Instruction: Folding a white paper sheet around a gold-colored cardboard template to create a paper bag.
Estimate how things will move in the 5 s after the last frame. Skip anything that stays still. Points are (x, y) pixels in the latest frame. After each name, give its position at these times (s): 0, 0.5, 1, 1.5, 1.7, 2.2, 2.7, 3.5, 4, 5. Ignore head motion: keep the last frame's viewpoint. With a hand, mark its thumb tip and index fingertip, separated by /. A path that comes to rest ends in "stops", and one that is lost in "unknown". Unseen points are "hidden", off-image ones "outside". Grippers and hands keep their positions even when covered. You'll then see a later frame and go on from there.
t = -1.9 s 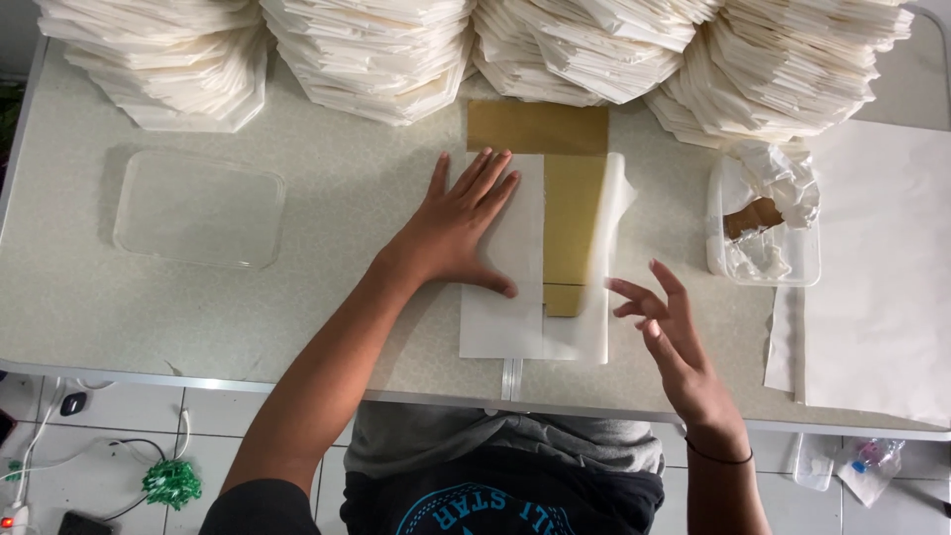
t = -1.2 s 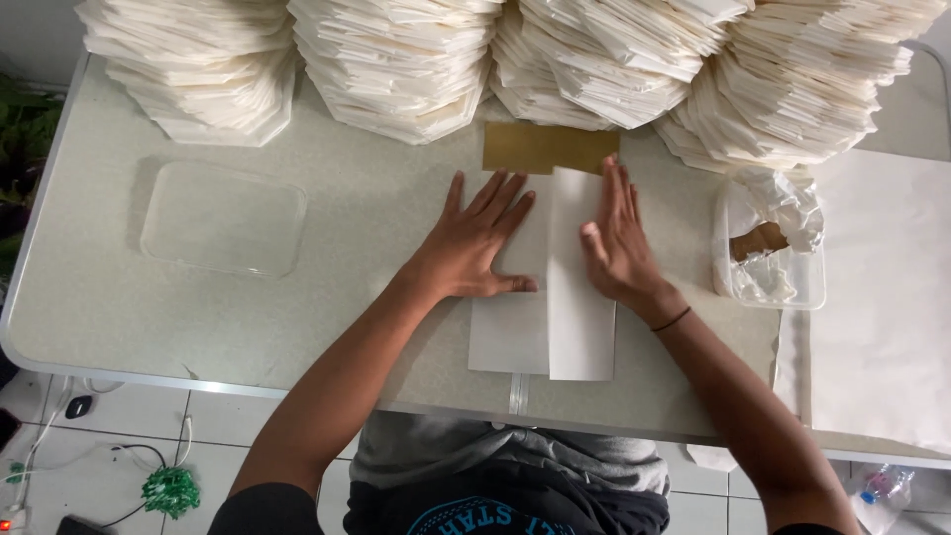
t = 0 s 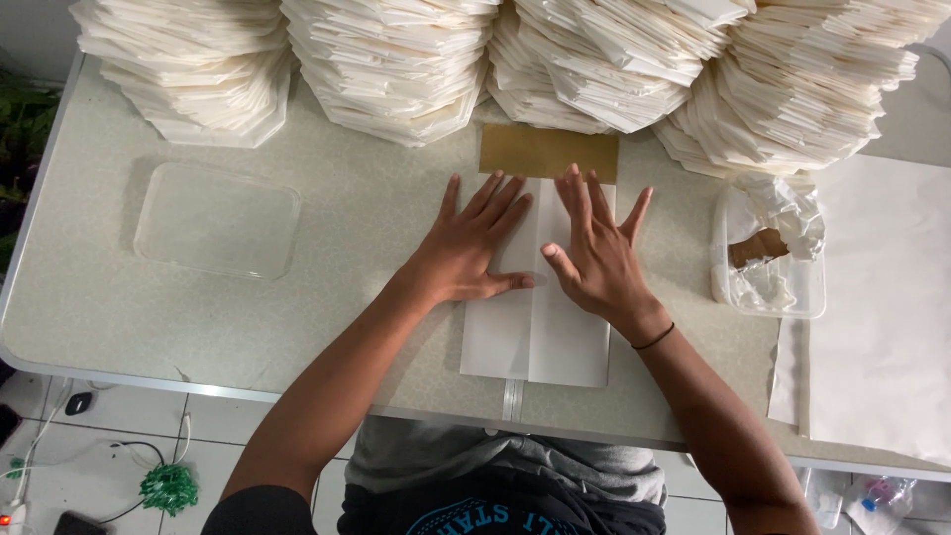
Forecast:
left hand: (539, 284)/(531, 197) (538, 270)/(528, 198) (527, 246)/(526, 198) (521, 241)/(524, 195) (521, 240)/(523, 196) (522, 238)/(522, 196) (521, 237)/(522, 196) (514, 226)/(525, 196) stops
right hand: (540, 247)/(567, 171) (541, 247)/(567, 170) (537, 266)/(558, 183) (543, 274)/(558, 189) (537, 280)/(544, 193) (535, 285)/(538, 198) (550, 290)/(545, 204) (539, 247)/(574, 169) (533, 278)/(561, 189) (516, 398)/(496, 266)

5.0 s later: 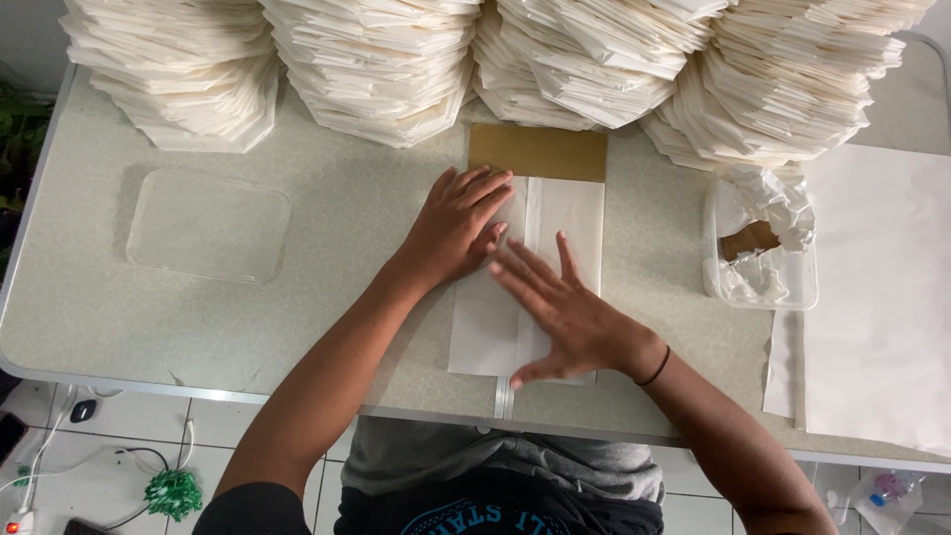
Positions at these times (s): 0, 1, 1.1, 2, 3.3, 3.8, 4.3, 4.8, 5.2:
left hand: (499, 226)/(510, 194) (503, 230)/(510, 199) (504, 232)/(513, 201) (507, 246)/(507, 215) (509, 236)/(510, 197) (508, 241)/(509, 210) (512, 289)/(516, 236) (500, 314)/(529, 227) (500, 310)/(530, 219)
right hand: (506, 395)/(483, 263) (515, 329)/(531, 210) (514, 319)/(537, 202) (537, 189)/(604, 116) (554, 365)/(540, 370) (582, 361)/(554, 289) (565, 318)/(560, 250) (551, 280)/(559, 193) (573, 285)/(592, 206)

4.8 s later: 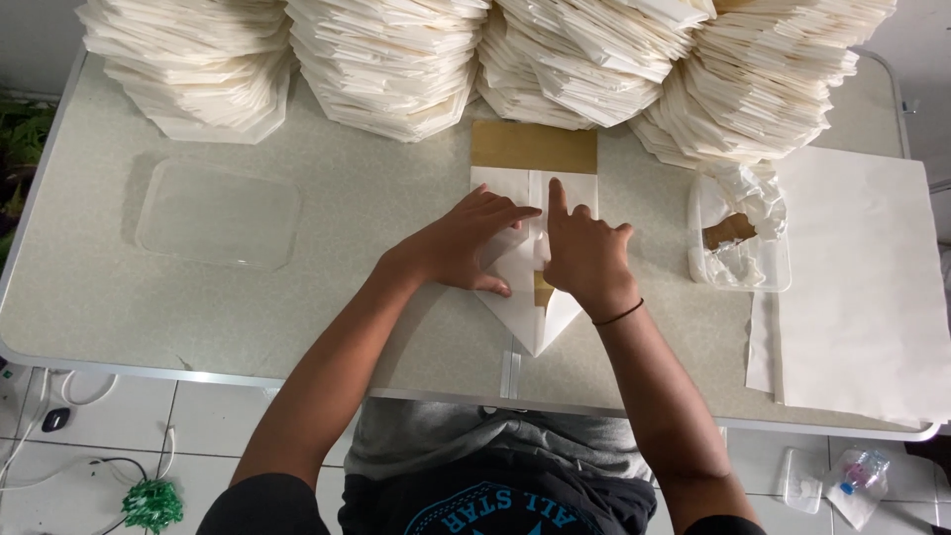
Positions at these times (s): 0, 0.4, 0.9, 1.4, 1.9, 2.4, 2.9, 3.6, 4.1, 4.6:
left hand: (508, 300)/(534, 218) (507, 297)/(535, 210) (506, 294)/(538, 209) (512, 295)/(545, 207) (527, 277)/(544, 205) (538, 242)/(538, 235) (543, 225)/(550, 220) stops
right hand: (553, 270)/(560, 188) (581, 266)/(594, 196) (596, 294)/(623, 208) (560, 294)/(602, 208) (550, 282)/(592, 199) (554, 270)/(590, 196) (557, 268)/(588, 196) (557, 253)/(578, 198) (541, 232)/(562, 180) (538, 225)/(564, 172)

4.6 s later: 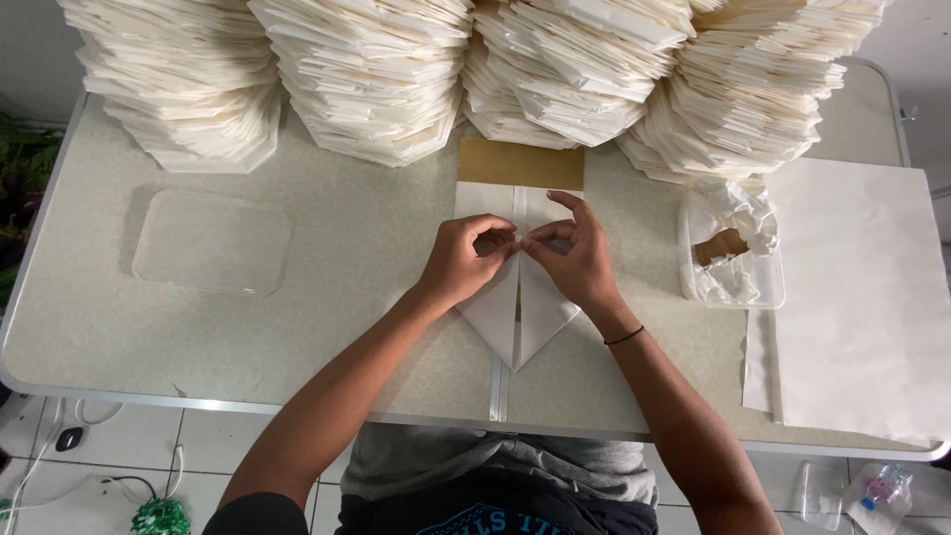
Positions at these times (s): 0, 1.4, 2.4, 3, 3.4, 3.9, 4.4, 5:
left hand: (518, 246)/(518, 232) (518, 238)/(522, 232) (508, 236)/(517, 231) (504, 260)/(510, 252) (502, 260)/(504, 254) (492, 314)/(498, 261) (481, 384)/(479, 314) (506, 452)/(517, 383)
right hand: (522, 247)/(547, 193) (538, 242)/(561, 195) (502, 313)/(526, 237) (506, 302)/(538, 233) (509, 302)/(527, 230) (506, 309)/(517, 235) stops

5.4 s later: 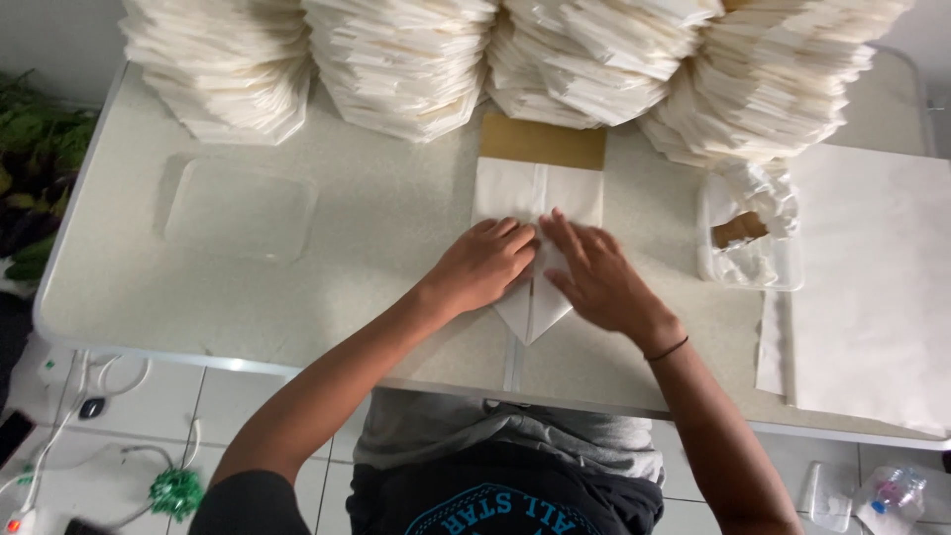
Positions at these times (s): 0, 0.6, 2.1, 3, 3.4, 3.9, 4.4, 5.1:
left hand: (523, 269)/(531, 251) (533, 277)/(535, 245) (513, 248)/(522, 219) (502, 252)/(508, 254) (500, 263)/(513, 263) (501, 268)/(510, 270) (506, 274)/(510, 281) (505, 271)/(513, 278)
right hand: (541, 273)/(552, 208) (545, 354)/(588, 288) (564, 259)/(573, 199) (562, 256)/(546, 232) (564, 281)/(541, 273) (557, 285)/(544, 264) (555, 286)/(543, 276) (539, 303)/(535, 280)

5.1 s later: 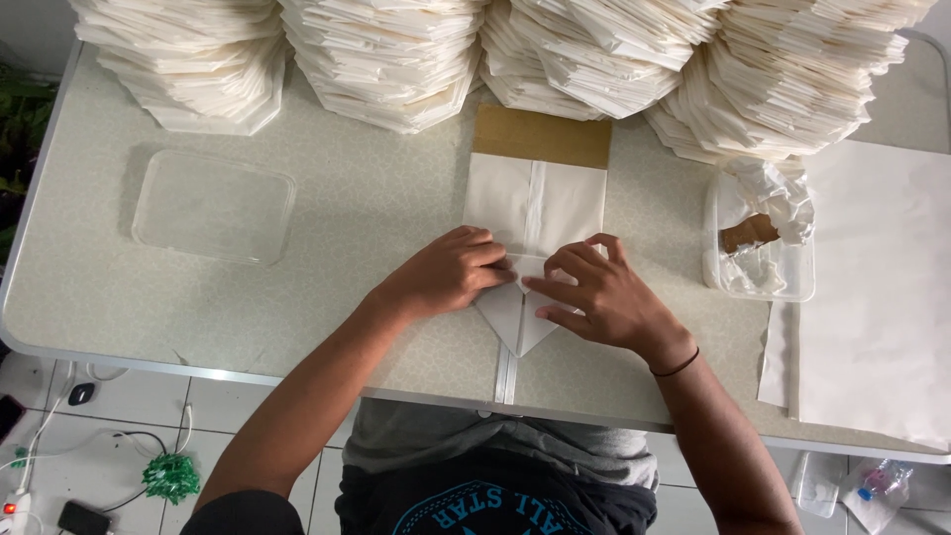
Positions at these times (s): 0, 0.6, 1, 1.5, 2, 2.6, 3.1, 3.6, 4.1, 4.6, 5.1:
white paper sheet: (532, 250) (531, 250) (530, 253) (530, 267) (524, 331) (523, 328) (525, 319) (527, 285) (525, 272) (521, 246) (520, 244)
gold cardboard template: (541, 137) (541, 137) (541, 137) (541, 153) (526, 213) (526, 220) (532, 210) (535, 181) (534, 171) (516, 145) (515, 142)
left hand: (499, 275)/(507, 282) (495, 278)/(500, 284) (487, 274)/(488, 276) (491, 316)/(490, 297) (484, 435)/(497, 362) (500, 414)/(494, 403) (502, 385)/(500, 383) (506, 337)/(502, 334) (508, 314)/(498, 300) (527, 292)/(514, 271) (518, 307)/(516, 305)
right hand: (534, 311)/(531, 286) (546, 307)/(534, 260) (558, 304)/(547, 251) (552, 359)/(543, 269) (538, 428)/(541, 358) (534, 419)/(536, 386) (530, 391)/(539, 345) (526, 343)/(544, 299) (518, 317)/(546, 276) (527, 296)/(522, 231) (541, 308)/(530, 264)

